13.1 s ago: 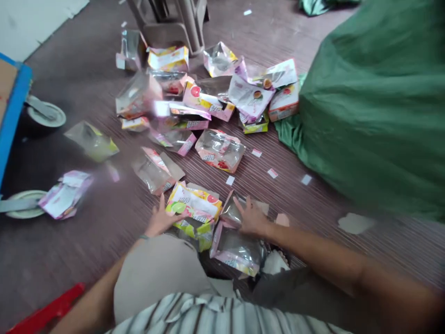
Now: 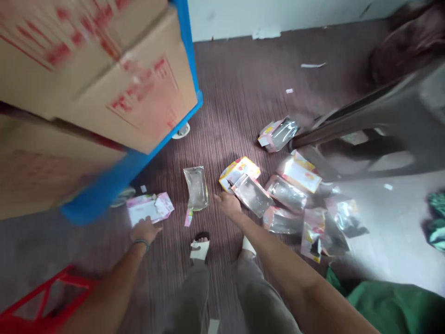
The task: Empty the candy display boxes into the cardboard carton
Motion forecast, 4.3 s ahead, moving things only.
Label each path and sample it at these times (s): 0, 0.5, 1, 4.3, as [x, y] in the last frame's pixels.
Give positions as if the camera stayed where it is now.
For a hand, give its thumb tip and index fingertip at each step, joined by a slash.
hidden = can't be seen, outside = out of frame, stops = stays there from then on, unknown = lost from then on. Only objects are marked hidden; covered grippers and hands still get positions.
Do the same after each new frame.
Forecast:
pink and white candy display box: [149, 209] [143, 207] [195, 188] hidden
yellow-green candy box with clear tray: [196, 188] [190, 186] [214, 176] hidden
left hand: [159, 226]/[150, 220] [167, 208]/[158, 206] [197, 185]/[196, 185] unknown
right hand: [215, 195]/[219, 200] [201, 191]/[201, 193] [207, 181]/[208, 185] unknown

